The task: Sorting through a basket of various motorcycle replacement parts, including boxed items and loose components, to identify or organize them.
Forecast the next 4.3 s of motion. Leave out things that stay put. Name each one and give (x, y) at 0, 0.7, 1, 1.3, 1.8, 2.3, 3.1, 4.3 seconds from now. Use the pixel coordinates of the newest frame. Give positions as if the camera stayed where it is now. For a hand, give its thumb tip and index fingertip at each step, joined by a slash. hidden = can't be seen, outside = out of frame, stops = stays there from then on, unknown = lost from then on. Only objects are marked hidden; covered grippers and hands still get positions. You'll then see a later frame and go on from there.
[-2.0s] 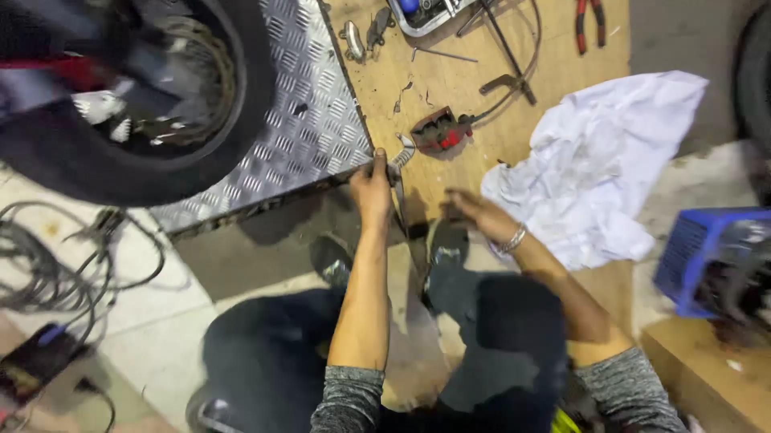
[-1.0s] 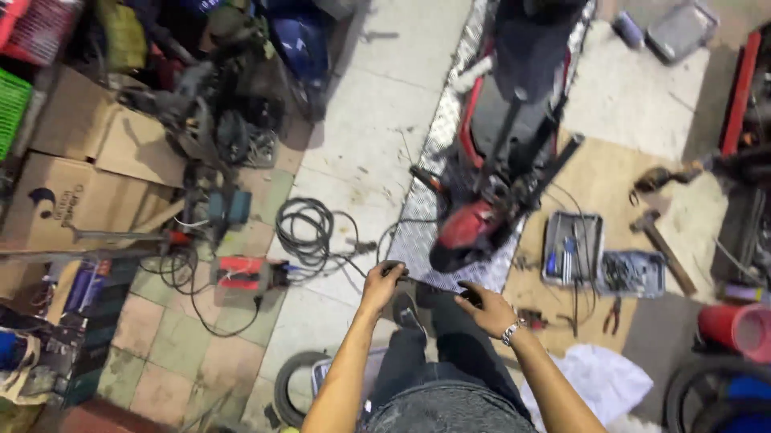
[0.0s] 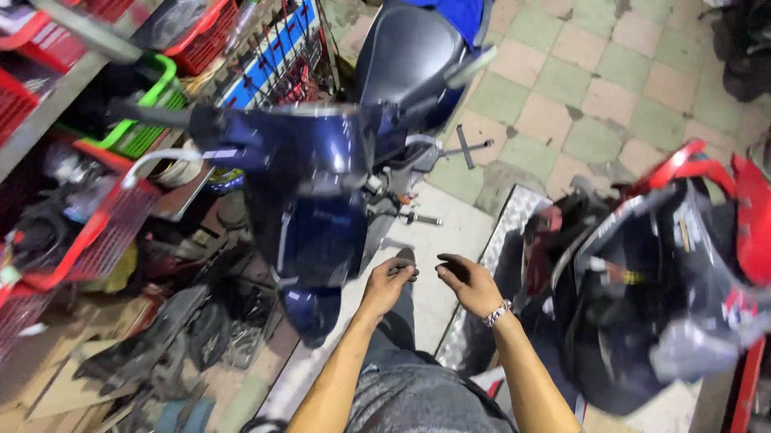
green plastic basket: hidden hidden outside outside outside outside (402, 58) outside
worn dark brake pad: (452, 266) outside outside (403, 26) (421, 28) hidden hidden hidden
left hand: (413, 267)/(414, 264) (430, 7)/(421, 14) outside outside outside outside (463, 65)/(464, 71) outside
right hand: (436, 267)/(437, 255) outside (434, 1)/(429, 8) (404, 28)/(399, 30) (423, 28)/(418, 35) outside (452, 37)/(430, 35) outside

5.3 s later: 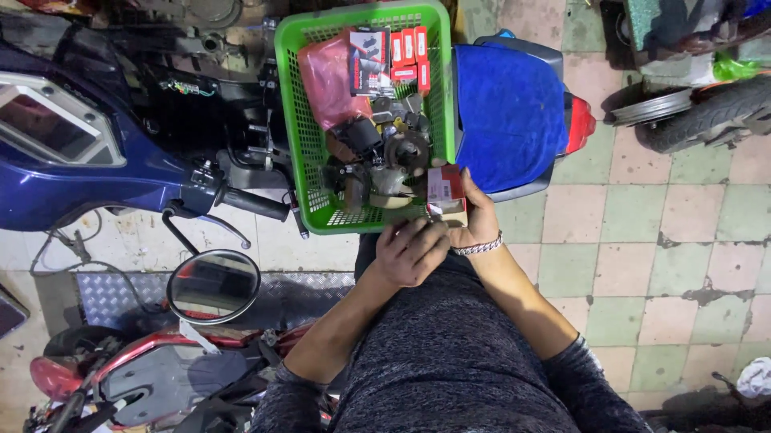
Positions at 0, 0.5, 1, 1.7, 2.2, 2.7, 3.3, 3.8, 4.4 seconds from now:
small red parts box: (446, 192) (449, 184) (456, 180) (478, 176) (493, 181) (502, 189) (496, 183) (484, 185) (444, 199)
brake pads in whitish plastic sleeve: hidden hidden hidden (434, 203) (432, 202) (420, 189) (451, 226) (458, 218) hidden
left hand: (441, 243)/(447, 235) (447, 211)/(441, 211) (420, 210)/(426, 199) (406, 209)/(417, 208) (379, 219)/(403, 201) (411, 200)/(394, 192) (440, 242)/(436, 238) (447, 228)/(456, 217) (431, 208)/(413, 201)
right hand: (463, 164)/(436, 165) (474, 164)/(459, 157) (464, 165)/(462, 153) (493, 157)/(479, 155) (509, 165)/(491, 151) (532, 160)/(500, 149) (521, 164)/(497, 154) (501, 169)/(484, 148) (458, 188)/(451, 188)

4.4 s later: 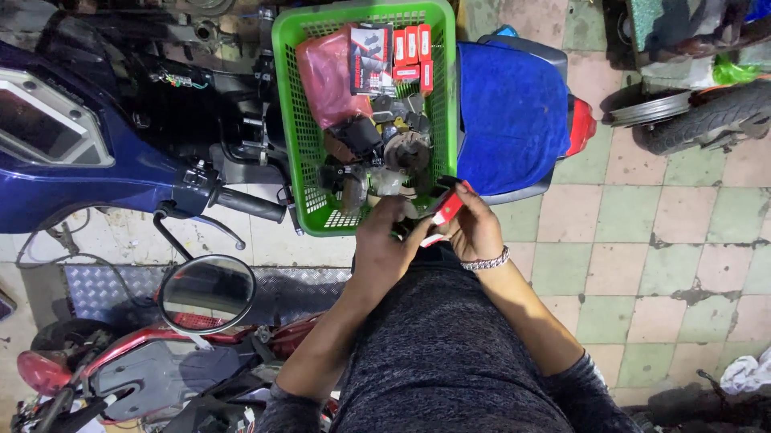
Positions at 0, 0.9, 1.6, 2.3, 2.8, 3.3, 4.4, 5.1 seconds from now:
small red parts box: (446, 208) (450, 195) (420, 187) (413, 82) (406, 82) stops
black and red brake pad box: (370, 66) (370, 66) (370, 66) (370, 66) (370, 66) (403, 104) (421, 158) (439, 153)
left hand: (432, 216)/(414, 208) (424, 205)/(427, 198) (428, 213)/(409, 178) (404, 92)/(408, 76) (406, 116)/(406, 82) (388, 126)/(378, 118) (408, 181)/(410, 170) (346, 176)/(349, 171)
right hand: (458, 192)/(451, 191) (473, 182)/(460, 171) (446, 172)/(440, 175) (392, 145)/(413, 99) (402, 123)/(436, 73) (428, 91)/(453, 82) (436, 137)/(431, 140) (469, 125)/(457, 137)

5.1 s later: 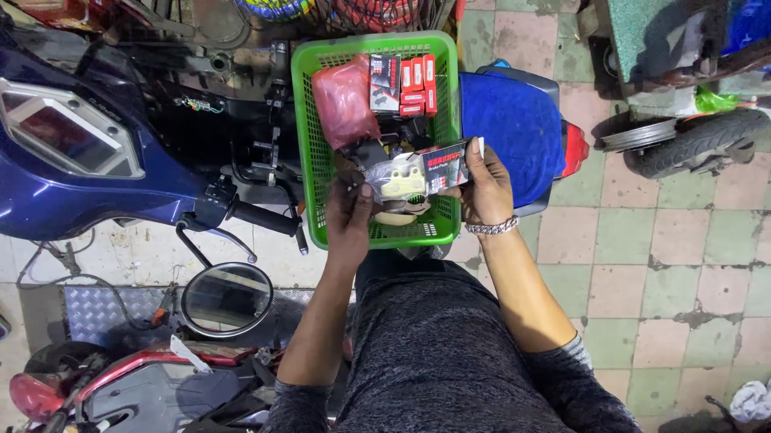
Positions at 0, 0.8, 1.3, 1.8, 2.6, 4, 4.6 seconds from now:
black and red brake pad box: (446, 167) (453, 221) (453, 248) (447, 232) (437, 236) (449, 240) (446, 233)
left hand: (360, 187)/(362, 183) (427, 230)/(419, 223) (425, 257)/(423, 235) (439, 258)/(440, 241) (443, 255)/(422, 243) (384, 177)/(384, 154) (385, 192)/(380, 177)
right hand: (474, 141)/(462, 153) (467, 216)/(471, 205) (471, 247)/(466, 235) (465, 206)/(446, 215) (439, 226)/(437, 231) (445, 225)/(435, 225) (435, 217)/(436, 215)

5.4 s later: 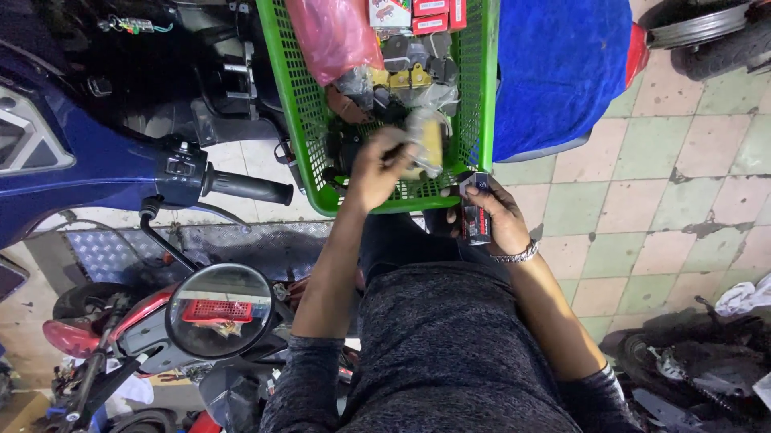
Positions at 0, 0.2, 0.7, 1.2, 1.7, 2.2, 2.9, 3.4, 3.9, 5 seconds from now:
black and red brake pad box: (476, 209) (475, 210) (476, 207) (478, 210) (478, 223) (469, 229) (476, 229) stops
grey part in cloudy plastic bag: hidden hidden hidden hidden (425, 147) (443, 178) (446, 190) stops
left hand: (418, 148)/(411, 139) (416, 114)/(413, 92) (431, 146)/(420, 142) (428, 148)/(418, 129) (402, 139)/(397, 138) (422, 174)/(420, 157) (429, 100)/(416, 67) (449, 161)/(437, 129) (380, 97)/(370, 95) (378, 96)/(357, 78)
right hand: (460, 188)/(460, 183) (455, 191)/(456, 182) (457, 189)/(457, 178) (462, 190)/(463, 181) (465, 207)/(459, 200) (461, 191)/(456, 181) (464, 185)/(474, 190) (467, 188)/(476, 190) (465, 194)/(470, 193) (471, 187)/(476, 189)

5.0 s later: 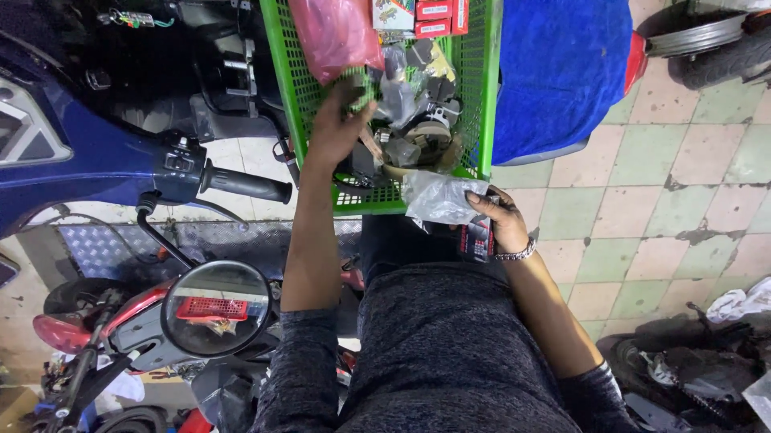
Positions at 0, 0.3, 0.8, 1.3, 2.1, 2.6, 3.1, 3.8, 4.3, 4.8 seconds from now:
black and red brake pad box: (477, 236) (497, 228) (501, 231) (498, 232) (475, 213) (496, 209) (503, 214) stops
grey part in cloudy plastic bag: (443, 197) (485, 178) (493, 176) (488, 177) (453, 153) (480, 141) (498, 143) (491, 144) stops
grey brake pads in clear bag: (396, 96) (396, 96) (396, 96) (424, 127) (405, 111) (387, 92) stops
tan part in clear bag: hidden hidden hidden hidden hidden hidden hidden hidden (366, 142) (388, 170)
black square electrical module: hidden hidden hidden hidden hidden (346, 139) (441, 100) (443, 112) stops
left hand: (378, 98)/(357, 80) (383, 158)/(363, 120) (420, 125)/(410, 113) (421, 152)/(410, 125) (388, 142)/(375, 109) (367, 164)/(362, 139) (463, 174)/(458, 133) (359, 151)/(348, 111) (356, 165)/(357, 169) (369, 181)/(369, 167)
right hand: (469, 191)/(473, 193) (510, 183)/(488, 177) (517, 186)/(495, 176) (512, 186)/(496, 178) (476, 157)/(465, 156) (507, 156)/(483, 155) (523, 162)/(487, 153) (518, 163)/(483, 157) stops

